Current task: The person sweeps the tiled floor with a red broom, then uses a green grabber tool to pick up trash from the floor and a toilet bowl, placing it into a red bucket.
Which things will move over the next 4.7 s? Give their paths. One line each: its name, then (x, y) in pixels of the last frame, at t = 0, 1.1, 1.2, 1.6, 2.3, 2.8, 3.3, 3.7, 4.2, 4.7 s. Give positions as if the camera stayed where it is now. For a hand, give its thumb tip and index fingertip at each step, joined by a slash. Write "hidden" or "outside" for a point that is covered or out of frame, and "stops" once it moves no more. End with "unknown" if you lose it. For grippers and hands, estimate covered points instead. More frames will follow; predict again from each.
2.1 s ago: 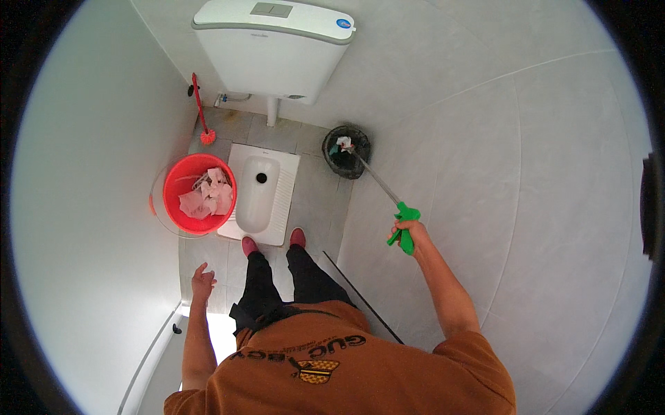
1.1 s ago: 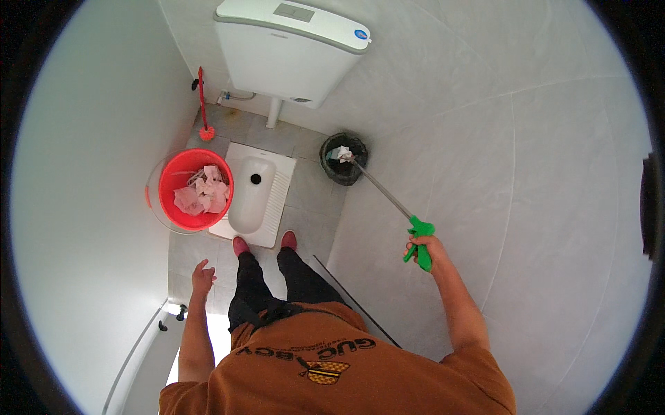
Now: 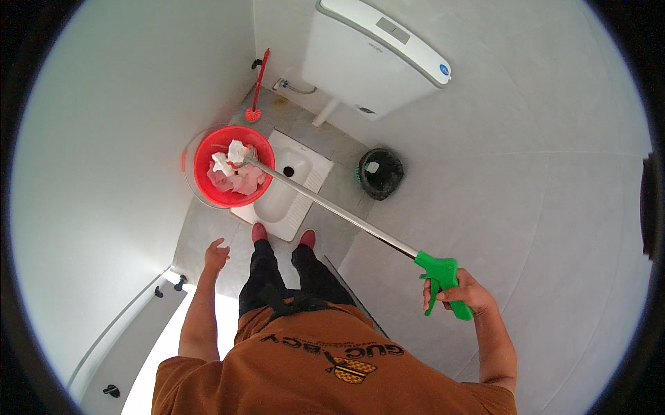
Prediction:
green-handled grabber tool: (359, 223) (415, 211) (414, 212) (406, 207) (428, 223) (404, 209) (417, 212) (428, 210) (336, 195) (355, 179)
small white tissue scrap: (372, 167) (372, 167) (372, 167) (372, 167) (385, 169) (376, 174) (379, 166) (366, 148) (224, 153) hidden
left hand: (228, 249)/(223, 240) (223, 250)/(218, 241) (222, 252)/(216, 243) (226, 251)/(221, 240) (232, 250)/(227, 241) (220, 257)/(215, 248) (230, 247)/(225, 237) (229, 245)/(224, 235) (199, 210)/(192, 202) (209, 178)/(196, 176)
right hand: (440, 300)/(430, 285) (422, 242)/(421, 242) (419, 239)/(418, 239) (410, 232)/(409, 232) (444, 268)/(442, 268) (408, 234)/(408, 232) (429, 252)/(428, 251) (461, 272)/(461, 268) (447, 276)/(441, 264) (436, 284)/(436, 272)

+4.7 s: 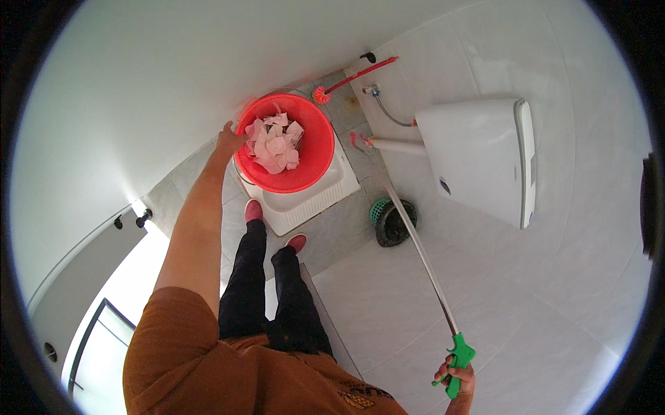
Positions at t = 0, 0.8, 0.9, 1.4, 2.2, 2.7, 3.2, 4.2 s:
green-handled grabber tool: (422, 254) (374, 246) (365, 241) (258, 275) (117, 337) (88, 336) (67, 314) (25, 230)
red plastic bucket: (284, 143) (204, 252) (192, 272) (169, 326) (164, 362) (165, 357) (137, 349) (40, 301)
left hand: (247, 137)/(232, 124) (201, 260)/(205, 269) (191, 276)/(194, 281) (160, 330)/(167, 337) (171, 375)/(179, 374) (167, 372)/(173, 371) (133, 356)/(139, 355) (41, 298)/(47, 304)
right hand: (451, 369)/(450, 359) (413, 311)/(412, 303) (410, 307)/(409, 299) (341, 316)/(339, 308) (139, 345)/(138, 338) (115, 351)/(114, 345) (95, 336)/(95, 333) (32, 243)/(34, 242)

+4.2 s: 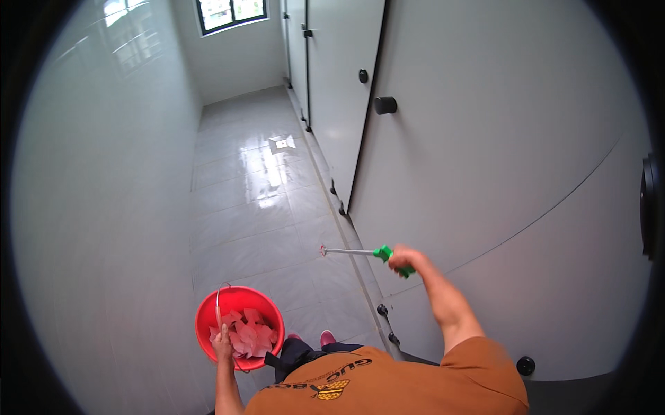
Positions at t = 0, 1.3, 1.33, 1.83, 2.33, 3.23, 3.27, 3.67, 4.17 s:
green-handled grabber tool: (366, 252) (432, 206) (434, 207) (452, 259) (447, 257) (462, 275) (462, 276) (450, 289) (445, 328)
red plastic bucket: (240, 328) (387, 214) (389, 213) (410, 229) (393, 214) (374, 216) (372, 216) (371, 225) (370, 240)
gray stall door with black knob: (468, 156) (498, 155) (500, 156) (512, 224) (489, 225) (536, 228) stops
left hand: (224, 326)/(227, 339) (390, 212)/(384, 217) (392, 211)/(386, 216) (415, 237)/(412, 238) (393, 213)/(388, 214) (374, 215)/(369, 216) (372, 215)/(367, 216) (364, 219)/(363, 221) (357, 239)/(357, 236)
right hand: (392, 268)/(393, 270) (436, 228)/(437, 231) (437, 230)/(438, 233) (444, 283)/(447, 285) (431, 275)/(430, 278) (432, 298)/(434, 298) (435, 296)/(437, 297) (429, 308)/(430, 306) (425, 345)/(423, 345)

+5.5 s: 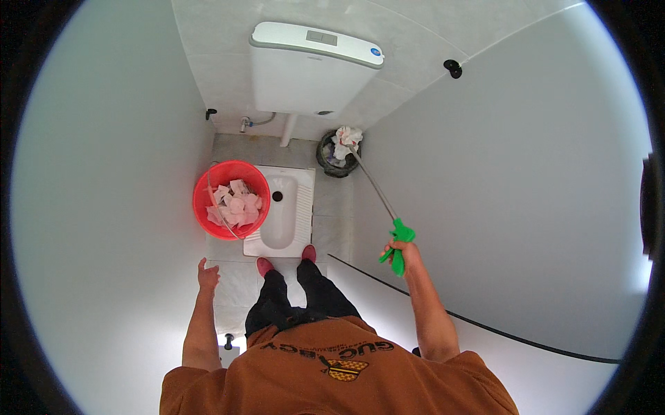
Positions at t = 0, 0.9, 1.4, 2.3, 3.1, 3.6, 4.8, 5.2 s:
green-handled grabber tool: (382, 197) (376, 209) (323, 215) (322, 232) (345, 172) (342, 163) (395, 148) (403, 154)
large tissue wad with purple wrapper: (347, 140) (306, 125) (220, 115) (231, 199) stops
white tissue piece: hidden hidden (291, 132) (291, 132) (291, 132) (301, 134) (241, 185) (241, 185)
left hand: (216, 266)/(206, 260) (229, 267)/(218, 258) (225, 260)/(213, 252) (220, 260)/(211, 254) (230, 295)/(222, 291) (246, 291)/(238, 287) (237, 278)/(231, 275) (241, 277)/(234, 273)
right hand: (391, 241)/(389, 241) (405, 278)/(404, 275) (391, 305)/(390, 299) (389, 305)/(386, 298) (360, 200)/(358, 199) (355, 185)/(354, 185) (469, 185)/(466, 183) (428, 173)/(425, 174)

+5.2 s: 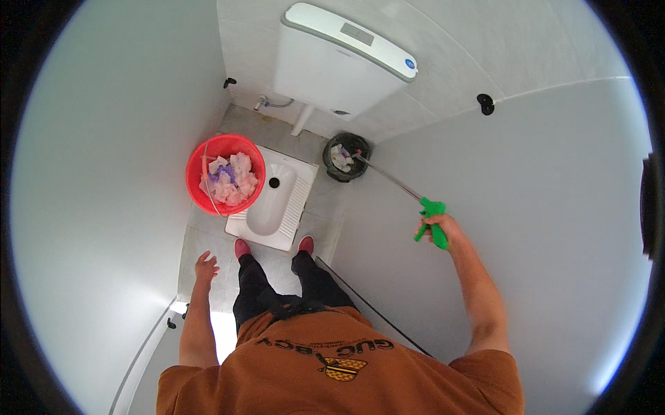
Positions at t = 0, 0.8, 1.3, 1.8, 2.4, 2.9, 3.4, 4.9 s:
green-handled grabber tool: (407, 190) (382, 191) (387, 194) (410, 194) (402, 186) (352, 198) (411, 190) (411, 192)
clump of white tissues and wrappers: (341, 158) (341, 158) (341, 156) (348, 150) (294, 140) (224, 175) (231, 177) hidden
small white paper scrap: hidden hidden hidden hidden hidden (330, 162) (330, 162) (366, 140)
right hand: (426, 219)/(422, 217) (389, 212)/(387, 214) (398, 218)/(397, 217) (439, 230)/(438, 230) (477, 249)/(474, 244) (450, 260)/(441, 251) (457, 247)/(456, 245) (432, 229)/(431, 228)

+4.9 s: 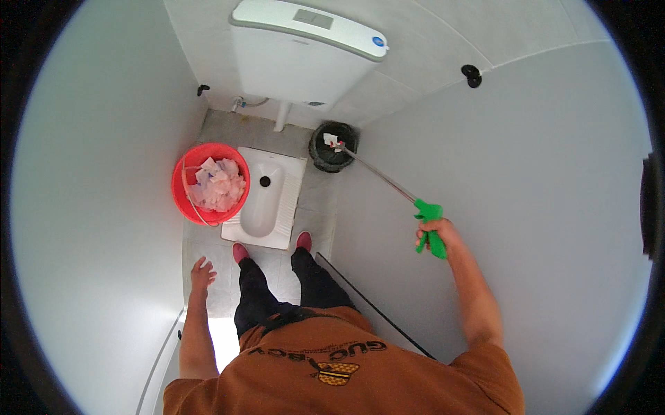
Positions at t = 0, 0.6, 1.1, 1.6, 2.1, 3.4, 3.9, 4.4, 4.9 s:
green-handled grabber tool: (397, 186) (320, 198) (316, 203) (284, 235) (236, 242) outside outside (202, 404) (130, 371)
red plastic bucket: (211, 184) (210, 183) (205, 210) (197, 285) (211, 332) (292, 395) (296, 377) (282, 386) (212, 398)
small white paper scrap: (331, 141) (137, 184) hidden hidden hidden hidden hidden hidden hidden
left hand: (210, 263)/(204, 257) (208, 191)/(192, 184) (199, 221)/(202, 224) (187, 291)/(193, 290) (205, 349)/(211, 345) (305, 405)/(304, 397) (309, 394)/(306, 385) (286, 404)/(286, 395) (214, 413)/(217, 405)
right hand: (423, 225)/(422, 223) (422, 266)/(413, 252) (443, 266)/(432, 247) (413, 254)/(397, 242) (326, 255)/(319, 247) outside (278, 400)/(271, 398) (232, 392)/(233, 391) (157, 368)/(157, 367)

